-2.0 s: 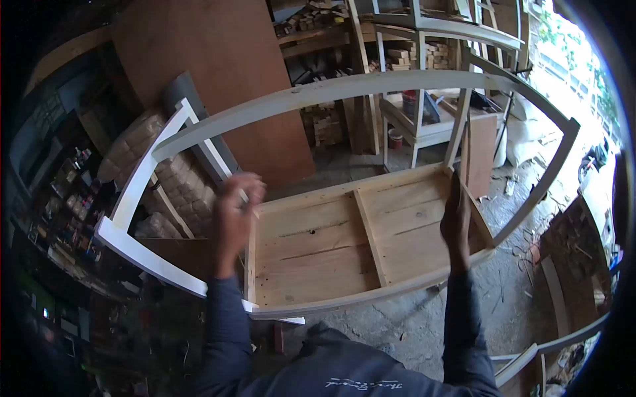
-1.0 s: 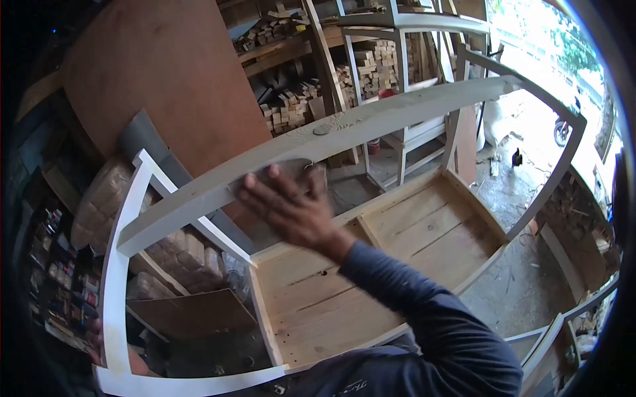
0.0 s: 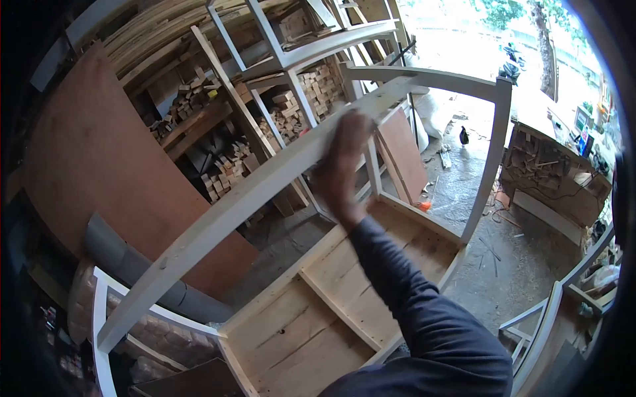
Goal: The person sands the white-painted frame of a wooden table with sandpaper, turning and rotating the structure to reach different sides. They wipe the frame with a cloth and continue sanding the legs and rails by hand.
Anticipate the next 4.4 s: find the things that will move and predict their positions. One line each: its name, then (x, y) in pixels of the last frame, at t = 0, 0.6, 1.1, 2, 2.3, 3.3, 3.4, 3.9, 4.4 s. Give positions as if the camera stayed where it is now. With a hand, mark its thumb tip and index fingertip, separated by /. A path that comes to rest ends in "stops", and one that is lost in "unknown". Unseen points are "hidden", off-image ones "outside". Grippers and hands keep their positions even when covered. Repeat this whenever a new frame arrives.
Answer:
sandpaper sheet: (350, 121) (407, 88) (381, 114) (309, 160) (385, 109) (148, 284) (125, 300) (129, 308) outside
left hand: (116, 394)/(97, 371) (316, 167)/(274, 169) (313, 165)/(274, 165) (293, 154)/(277, 159) (283, 294)/(277, 290) outside outside outside outside
right hand: (300, 165)/(323, 128) (379, 116)/(393, 90) (373, 125)/(379, 100) (339, 154)/(328, 128) (354, 128)/(370, 96) (151, 302)/(127, 286) (137, 322)/(115, 308) (134, 323)/(112, 309) outside

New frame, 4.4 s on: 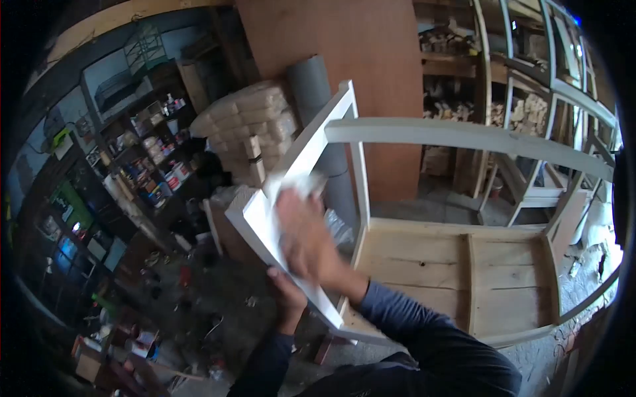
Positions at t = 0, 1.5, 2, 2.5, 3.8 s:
sandpaper sheet: (295, 194) (278, 224) (264, 270) (273, 250) (323, 284)
left hand: (276, 266)/(281, 245) (259, 269)/(257, 250) (327, 369)/(322, 365) (269, 355)/(267, 353) (287, 268)/(291, 252)
right hand: (290, 228)/(285, 186) (278, 242)/(273, 200) (282, 300)/(264, 271) (276, 285)/(285, 246) (308, 310)/(327, 283)

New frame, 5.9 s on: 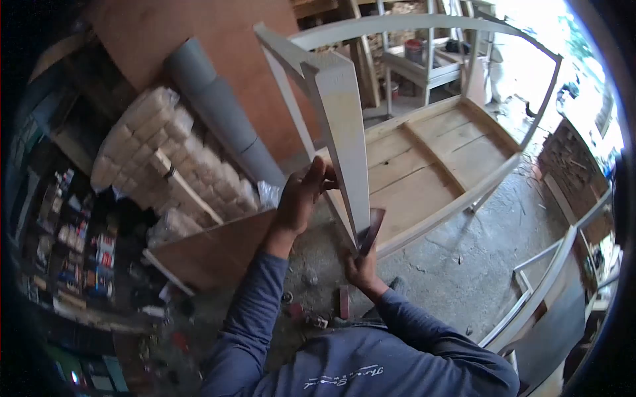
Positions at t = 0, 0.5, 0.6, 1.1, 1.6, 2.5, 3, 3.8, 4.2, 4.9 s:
sandpaper sheet: (371, 230) (355, 188) (341, 85) (361, 110) (373, 159) (364, 240) (367, 267) (367, 182) (383, 293) (389, 260)
left hand: (318, 158)/(342, 166) (356, 158)/(382, 168) (357, 155)/(383, 164) (364, 168)/(392, 176) (376, 177)/(398, 178) (380, 174)/(360, 214) (378, 195)/(370, 224) (370, 224)/(373, 223) (374, 244)/(378, 239) (378, 243)/(377, 242)
right hand: (346, 247)/(370, 214) (329, 215)/(339, 181) (315, 170)/(324, 114) (323, 179)/(343, 126) (336, 193)/(362, 165) (347, 252)/(371, 251) (355, 257)/(375, 255) (333, 210)/(361, 191) (372, 289)/(389, 291) (379, 263)/(379, 257)

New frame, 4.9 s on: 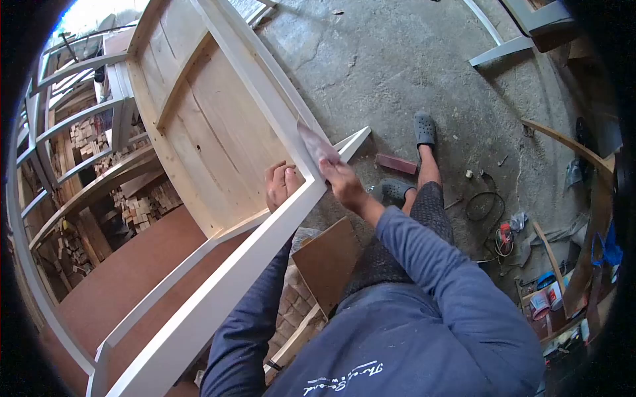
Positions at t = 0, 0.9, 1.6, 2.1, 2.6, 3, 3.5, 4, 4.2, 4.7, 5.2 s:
sandpaper sheet: (317, 147) (311, 114) (315, 159) (306, 151) (270, 99) (203, 1) outside (216, 15) outside outside outside
left hand: (290, 170)/(292, 166) (283, 171)/(286, 168) (288, 173)/(291, 171) (294, 177)/(286, 170) (282, 172)/(279, 169) (342, 131)/(351, 142) (193, 38)/(185, 49) (190, 32)/(182, 42) stops
right hand: (323, 170)/(316, 163) (314, 140)/(298, 125) (313, 183)/(307, 155) (300, 178)/(301, 140) (260, 135)/(266, 88) (193, 28)/(207, 4) (188, 21)/outside (201, 46)/(212, 13) (179, 7)/outside (173, 1)/outside outside

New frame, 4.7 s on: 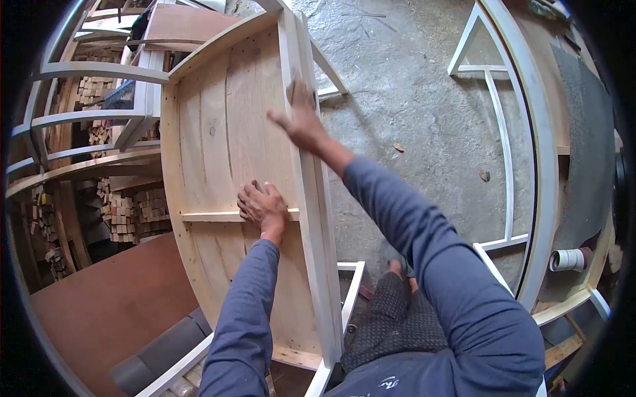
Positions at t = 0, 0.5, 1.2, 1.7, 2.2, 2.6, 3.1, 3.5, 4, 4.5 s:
sandpaper sheet: (298, 92) (292, 64) (291, 29) (292, 22) (293, 29) (290, 6) (290, 17) outside outside outside
left hand: (267, 186)/(253, 184) (268, 184)/(251, 181) (267, 67)/(247, 78) (266, 68)/(244, 73) (265, 67)/(244, 71) (266, 66)/(244, 70) (265, 69)/(244, 72) (270, 75)/(245, 76) (265, 74)/(244, 69) (266, 66)/(240, 69)
right hand: (269, 134)/(299, 92) (274, 98)/(295, 65) (270, 55)/(291, 29) (268, 39)/(292, 17) (266, 46)/(292, 20) (268, 31)/(290, 6) (266, 40)/(288, 9) outside outside outside

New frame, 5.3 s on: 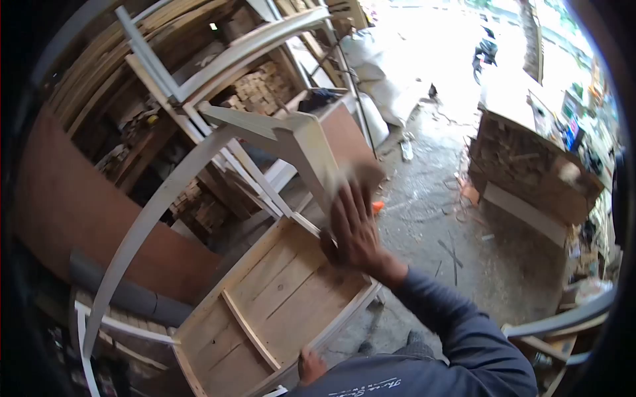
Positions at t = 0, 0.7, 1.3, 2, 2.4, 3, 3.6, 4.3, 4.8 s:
sandpaper sheet: (356, 184) (309, 110) (337, 237) (335, 257) (345, 241) (357, 286) (344, 255) (331, 224) (309, 201)
left hand: (327, 356)/(318, 352) (325, 295)/(333, 294) (312, 255)/(310, 247) (375, 269)/(341, 251) (379, 241)/(339, 239) (360, 277)/(359, 267) (364, 253)/(340, 247) (367, 236)/(345, 214) (351, 215)/(316, 195)
right hand: (326, 233)/(331, 197) (305, 200)/(291, 149) (354, 251)/(331, 231) (366, 278)/(362, 270) (281, 153)/(264, 124) (293, 86)/(286, 102) (266, 123)/(258, 120) (294, 120)/(296, 104) (326, 95)/(300, 107)

